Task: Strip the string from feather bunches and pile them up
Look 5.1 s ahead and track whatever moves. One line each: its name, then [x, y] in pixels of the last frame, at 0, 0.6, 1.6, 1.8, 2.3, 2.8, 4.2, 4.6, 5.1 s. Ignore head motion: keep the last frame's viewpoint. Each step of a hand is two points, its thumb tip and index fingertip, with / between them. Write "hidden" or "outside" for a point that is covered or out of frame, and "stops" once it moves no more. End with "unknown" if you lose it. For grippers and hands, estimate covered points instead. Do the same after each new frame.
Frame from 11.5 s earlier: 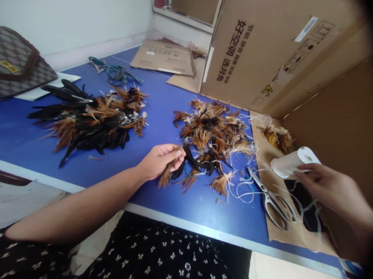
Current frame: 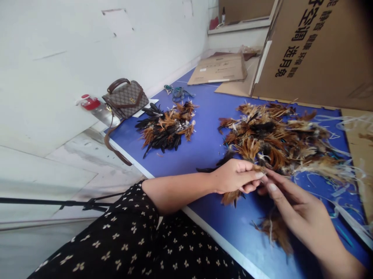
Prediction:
brown feather bunch: [240, 186] [242, 194] [241, 185] [247, 191] [244, 191] [256, 196] [241, 189] [245, 193] [243, 191]
white binding string: [264, 179] hidden [265, 189] [266, 188] [268, 188] [271, 195] [258, 182] [260, 185] [262, 188]
left hand: [274, 176]/[263, 183] [274, 193]/[258, 199] [259, 182]/[251, 190] [260, 194]/[253, 201] [267, 181]/[266, 189] [268, 201]/[267, 210] [261, 179]/[260, 182] [250, 193]/[254, 195] [255, 188]/[261, 188]
right hand: [269, 189]/[264, 172] [268, 190]/[263, 178] [275, 194]/[274, 190] [269, 204]/[272, 211] [271, 194]/[270, 195] [273, 194]/[271, 198] [257, 196]/[260, 202] [262, 198]/[260, 198] [265, 197]/[263, 199]

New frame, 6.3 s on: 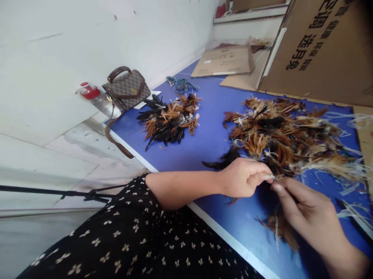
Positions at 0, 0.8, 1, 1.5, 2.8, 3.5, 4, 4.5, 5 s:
brown feather bunch: [252, 186] [253, 191] [255, 185] [249, 184] [249, 183] [256, 191] [251, 187] [251, 190] [256, 194]
white binding string: [272, 178] [270, 194] [275, 179] [264, 175] [269, 173] [277, 185] [272, 177] [270, 178] [279, 181]
left hand: [268, 177]/[271, 183] [256, 190]/[264, 195] [267, 182]/[272, 188] [265, 172]/[269, 177] [269, 172]/[272, 178] [279, 180]/[284, 185] [272, 175]/[278, 168] [270, 178]/[280, 174] [278, 188]/[291, 174]
right hand: [274, 190]/[272, 194] [275, 192]/[272, 194] [276, 187]/[274, 191] [261, 186]/[261, 195] [268, 186]/[268, 193] [281, 188]/[281, 182] [270, 193]/[276, 178] [267, 193]/[268, 189] [284, 175]/[285, 183]

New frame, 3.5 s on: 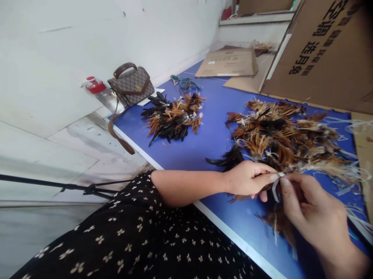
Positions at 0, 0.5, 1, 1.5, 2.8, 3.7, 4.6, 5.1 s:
brown feather bunch: [256, 188] [252, 185] [252, 188] [257, 191] [259, 194] [253, 210] [262, 199] [263, 199]
white binding string: [277, 183] [272, 176] [270, 177] [279, 179] [277, 168] [275, 189] [277, 176] [270, 178]
left hand: [280, 178]/[284, 184] [273, 173]/[278, 168] [271, 177]/[280, 173] [279, 186]/[291, 173] [281, 179]/[274, 176] [272, 193]/[270, 191] [285, 185]/[271, 180] [281, 186]/[268, 177]
right hand: [282, 185]/[282, 181] [270, 191]/[277, 176] [268, 190]/[268, 186] [285, 174]/[285, 182] [277, 177]/[275, 182] unknown

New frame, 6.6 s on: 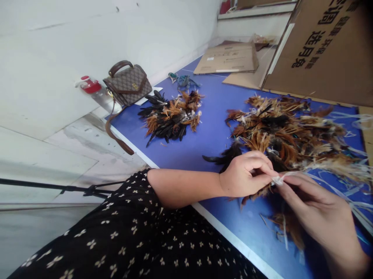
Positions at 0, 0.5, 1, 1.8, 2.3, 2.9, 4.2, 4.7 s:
brown feather bunch: [261, 190] [268, 201] [260, 197] [248, 186] [248, 189] [258, 191] [255, 188] [249, 180]
white binding string: [279, 180] [282, 180] [273, 177] [272, 177] [274, 179] [282, 175] [288, 178] [277, 185]
left hand: [287, 186]/[273, 180] [286, 193]/[267, 185] [288, 177]/[270, 173] [279, 175]/[264, 165] [282, 174]/[268, 171] [283, 182]/[275, 173] [279, 182]/[261, 176] [271, 174]/[261, 170]
right hand: [278, 186]/[278, 182] [290, 181]/[289, 180] [283, 185]/[288, 195] [281, 187]/[285, 192] [282, 188]/[283, 189] [290, 180]/[291, 174] unknown

